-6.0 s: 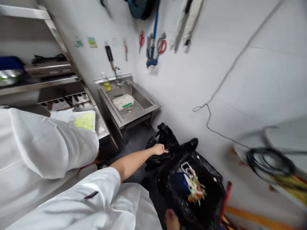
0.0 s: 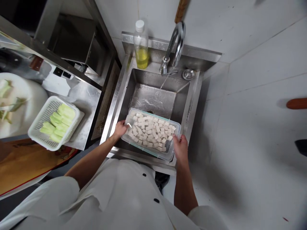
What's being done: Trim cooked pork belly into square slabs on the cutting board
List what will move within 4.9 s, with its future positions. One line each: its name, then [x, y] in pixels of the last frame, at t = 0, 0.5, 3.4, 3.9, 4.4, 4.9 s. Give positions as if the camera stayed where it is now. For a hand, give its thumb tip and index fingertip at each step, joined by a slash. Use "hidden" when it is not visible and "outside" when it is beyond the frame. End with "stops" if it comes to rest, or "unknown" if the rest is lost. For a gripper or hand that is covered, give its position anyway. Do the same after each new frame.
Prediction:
clear plastic container of tofu cubes: [151, 134] [152, 134] [106, 133] [104, 136] [103, 140] [79, 182]
left hand: [127, 126]/[128, 124] [128, 126]/[129, 124] [85, 148]/[84, 149] unknown

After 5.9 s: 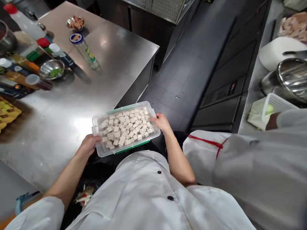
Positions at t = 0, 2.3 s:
right hand: [151, 118]/[154, 121] outside

